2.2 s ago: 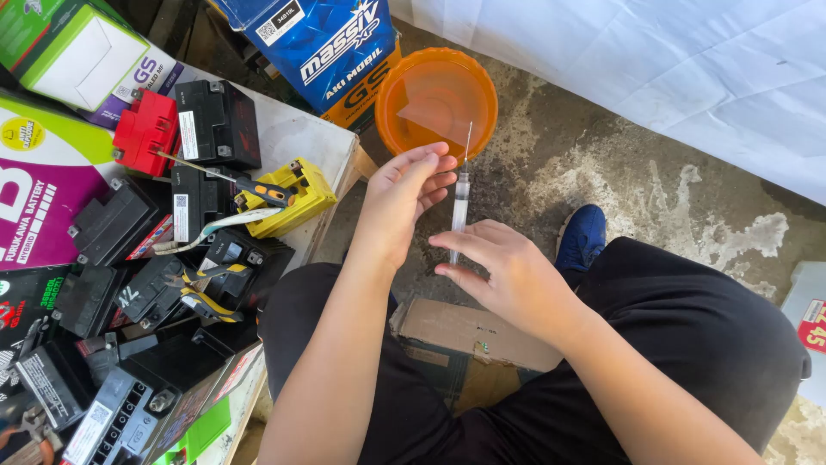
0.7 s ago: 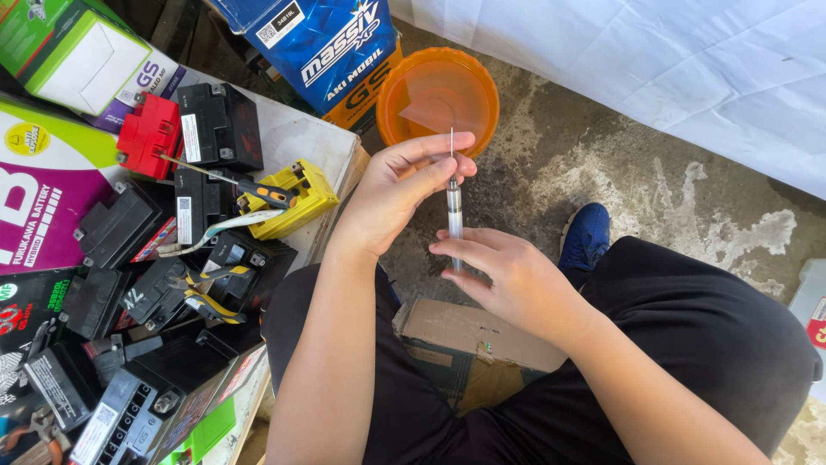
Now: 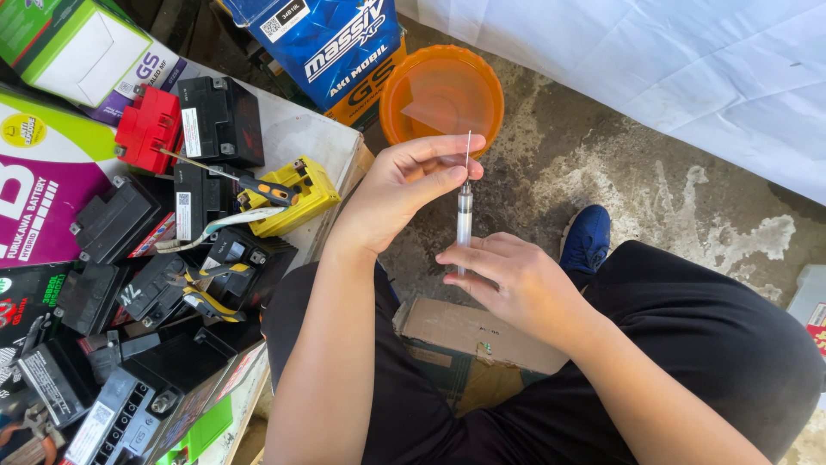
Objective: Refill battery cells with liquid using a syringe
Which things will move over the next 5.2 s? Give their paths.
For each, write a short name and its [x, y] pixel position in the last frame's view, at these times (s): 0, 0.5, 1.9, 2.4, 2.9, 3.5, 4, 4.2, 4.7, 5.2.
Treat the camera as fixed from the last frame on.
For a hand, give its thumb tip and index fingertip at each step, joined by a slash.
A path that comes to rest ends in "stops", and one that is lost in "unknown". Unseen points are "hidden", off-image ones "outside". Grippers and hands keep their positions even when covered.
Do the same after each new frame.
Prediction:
clear plastic syringe: [463, 226] [466, 224] [468, 225] [469, 224] [470, 223] [478, 221] [476, 210] stops
thin metal syringe needle: [467, 155] [469, 157] [468, 162] [466, 161] [467, 157] [453, 150] [452, 145] [457, 146] [458, 147] [465, 146]
left hand: [463, 173]/[474, 139] [466, 180]/[472, 137] [469, 182]/[473, 135] [464, 181]/[473, 135] [469, 182]/[470, 137] [459, 167]/[456, 129] [458, 160]/[455, 137] [464, 164]/[461, 140] [465, 166]/[465, 138] [465, 165]/[469, 133]
right hand: [451, 275]/[436, 253] [452, 273]/[442, 250] [459, 266]/[448, 257] [460, 265]/[450, 256] [460, 265]/[448, 255] [477, 263]/[467, 251] [478, 252]/[467, 243] stops

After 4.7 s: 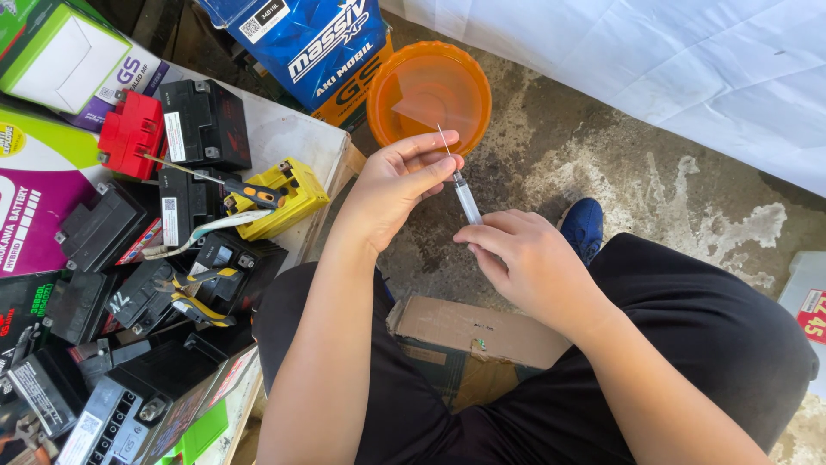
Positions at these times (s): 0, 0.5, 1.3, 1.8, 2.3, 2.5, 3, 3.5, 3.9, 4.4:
clear plastic syringe: [470, 207] [471, 205] [473, 204] [454, 179] [457, 178] [455, 172] [455, 175] stops
left hand: [453, 164]/[453, 135] [453, 162]/[457, 130] [458, 157]/[455, 129] [457, 157]/[468, 165] [451, 167]/[470, 175] [452, 162]/[468, 169] [447, 163]/[466, 172] [442, 154]/[461, 166] [436, 158]/[453, 168] [441, 154]/[458, 163]
right hand: [475, 244]/[464, 238] [470, 246]/[460, 236] [470, 245]/[459, 228] [453, 208]/[447, 188] [456, 179]/[464, 167] [455, 174]/[467, 162] [455, 179]/[465, 161] [455, 192]/[463, 171] [458, 202]/[466, 181] [459, 209]/[468, 187]

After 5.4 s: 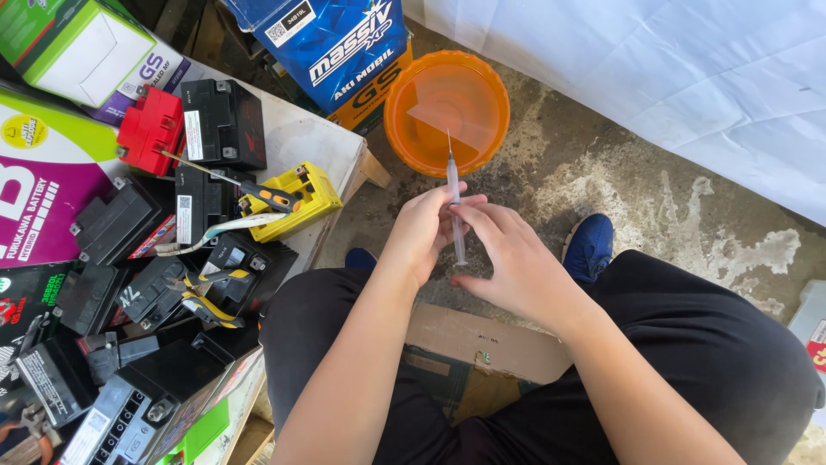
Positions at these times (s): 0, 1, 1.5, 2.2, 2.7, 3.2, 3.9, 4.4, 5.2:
clear plastic syringe: [454, 196] [449, 204] [453, 201] [451, 198] [452, 192] [453, 190] [458, 182] [455, 180] [455, 175]
thin metal syringe needle: [449, 142] [445, 160] [449, 158] [449, 162] [450, 155] [451, 154] [455, 149] [444, 150] [447, 153]
right hand: [455, 285]/[457, 208] [429, 256]/[441, 189] [433, 246]/[443, 187] [435, 236]/[440, 184] [438, 223]/[445, 184] [445, 217]/[449, 192] [442, 202]/[449, 187] [451, 199]/[465, 186] [457, 186]/[460, 188]

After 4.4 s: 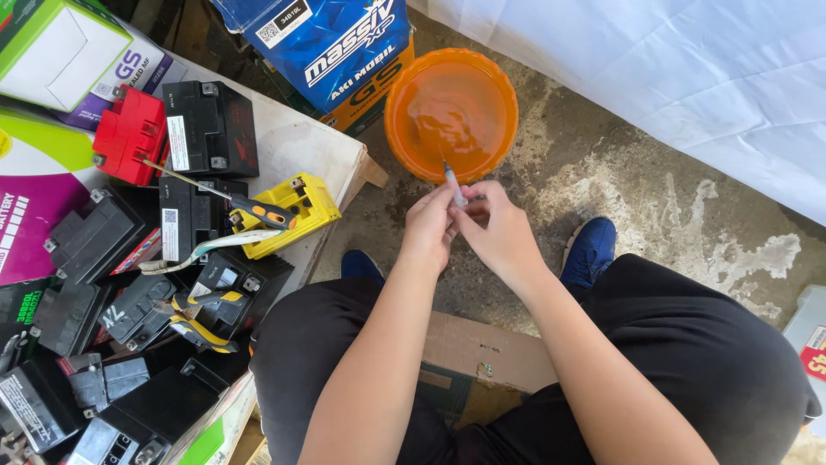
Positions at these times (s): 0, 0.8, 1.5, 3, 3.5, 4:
right hand: [452, 213]/[467, 197] [458, 197]/[461, 198] [458, 205]/[461, 202] [461, 221]/[463, 219] [459, 230]/[464, 226] [461, 234]/[465, 231]

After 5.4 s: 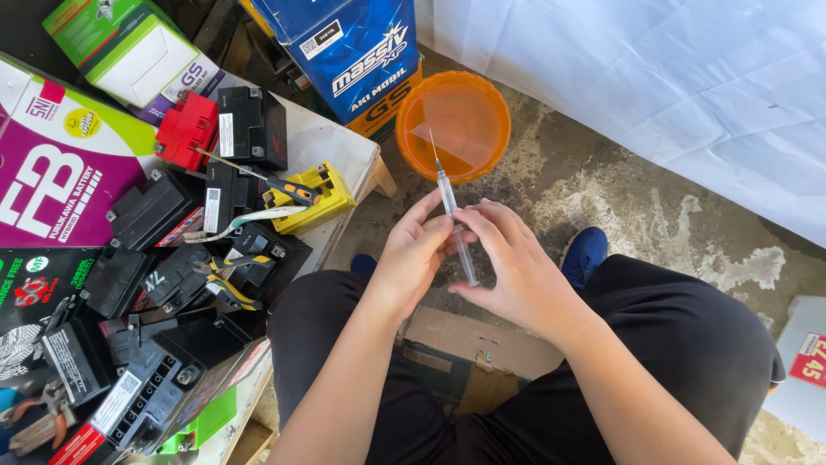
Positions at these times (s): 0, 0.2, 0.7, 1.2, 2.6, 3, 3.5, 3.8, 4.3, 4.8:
clear plastic syringe: [452, 214] [453, 214] [452, 205] [453, 201] stops
thin metal syringe needle: [434, 147] [449, 139] [447, 134] [442, 137] [457, 155] [456, 158] [454, 163] [449, 166] [450, 168] [451, 175]
left hand: [450, 221]/[444, 188] [445, 222]/[438, 183] [455, 220]/[422, 184] [449, 211]/[426, 193] [472, 208]/[455, 189] [477, 208]/[459, 192] [479, 204]/[459, 200] [471, 202]/[454, 198] [473, 201]/[454, 206] [473, 203]/[457, 213]
right hand: [457, 291]/[458, 209] [456, 297]/[456, 209] [447, 288]/[443, 203] [444, 278]/[452, 199] [448, 235]/[450, 192] [448, 228]/[452, 192] [444, 222]/[449, 193] [439, 220]/[444, 192] [440, 220]/[447, 199] [444, 222]/[449, 211]

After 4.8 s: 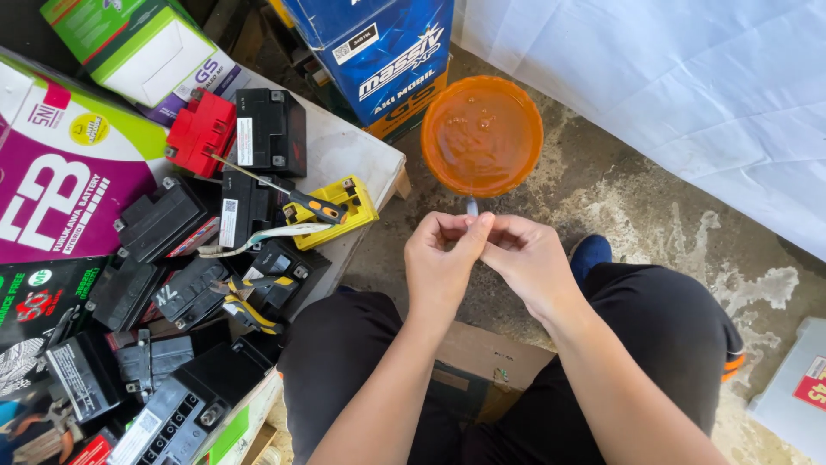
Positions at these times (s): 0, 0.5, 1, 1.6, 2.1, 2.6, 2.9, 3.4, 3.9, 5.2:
clear plastic syringe: [472, 211] [439, 266] [355, 344] outside outside [12, 450] [28, 463] outside outside outside
thin metal syringe needle: [470, 189] [389, 213] [280, 326] outside outside outside outside outside hidden hidden
left hand: [493, 220]/[474, 227] [382, 309]/[374, 287] [329, 451]/[315, 436] outside outside outside outside outside outside outside
right hand: [460, 238]/[466, 226] [466, 314]/[459, 288] [402, 364]/[383, 344] outside/[86, 437] outside outside outside/[5, 432] outside outside outside

